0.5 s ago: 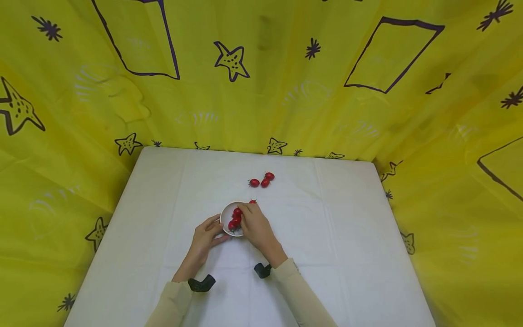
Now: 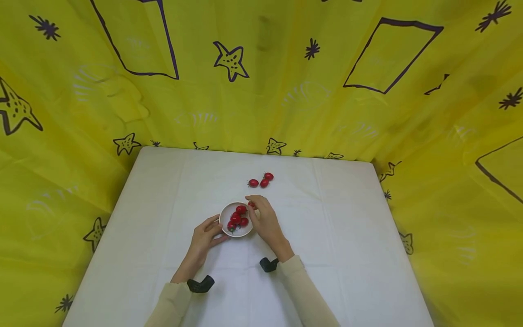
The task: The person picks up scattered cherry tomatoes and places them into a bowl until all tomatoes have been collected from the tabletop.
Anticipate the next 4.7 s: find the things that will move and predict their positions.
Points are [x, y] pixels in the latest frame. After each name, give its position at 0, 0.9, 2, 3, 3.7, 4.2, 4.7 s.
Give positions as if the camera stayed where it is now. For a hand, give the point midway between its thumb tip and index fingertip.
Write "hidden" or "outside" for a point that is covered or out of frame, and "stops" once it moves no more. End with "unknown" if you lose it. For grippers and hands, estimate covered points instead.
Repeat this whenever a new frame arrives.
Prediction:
red cherry tomato: [252, 204] [252, 204] [255, 204] [251, 210] [242, 217] stops
right hand: [250, 204] [255, 204] [258, 205] [253, 211] [245, 220] stops

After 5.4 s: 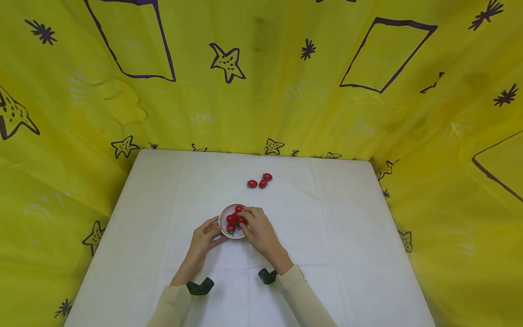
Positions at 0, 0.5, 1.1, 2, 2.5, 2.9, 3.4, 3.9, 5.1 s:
right hand: [243, 220] [243, 216] [246, 207] [251, 190] [253, 185] [254, 182] [253, 185] [252, 186] [257, 189]

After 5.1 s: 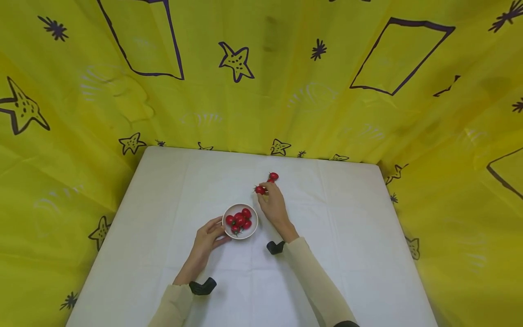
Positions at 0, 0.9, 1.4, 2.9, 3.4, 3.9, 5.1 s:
red cherry tomato: [260, 190] [256, 199] [249, 209] [238, 212] stops
right hand: [262, 190] [260, 201] [252, 210] [247, 212] [253, 204] [260, 194] [272, 181]

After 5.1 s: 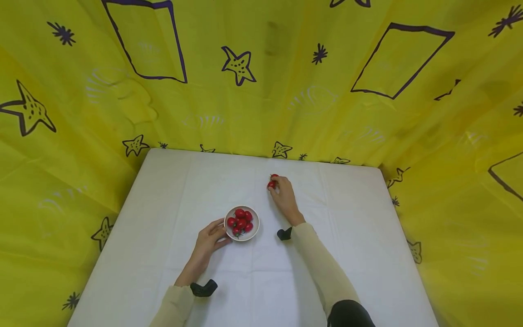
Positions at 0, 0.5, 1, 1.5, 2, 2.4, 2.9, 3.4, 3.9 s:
red cherry tomato: [271, 184] [271, 185] [270, 187] [269, 189] [265, 192] [262, 200] [252, 217] [250, 222] [251, 223]
right hand: [274, 184] [272, 185] [272, 186] [271, 189] [268, 193] [264, 201] [254, 218] stops

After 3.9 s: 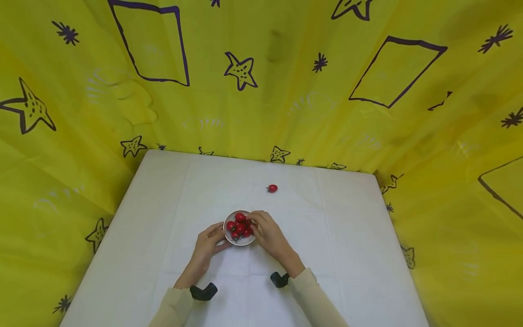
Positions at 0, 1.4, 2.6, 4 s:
red cherry tomato: [272, 188] [274, 189] [272, 191] [257, 216]
right hand: [253, 223] [274, 191] [272, 191] [256, 219]

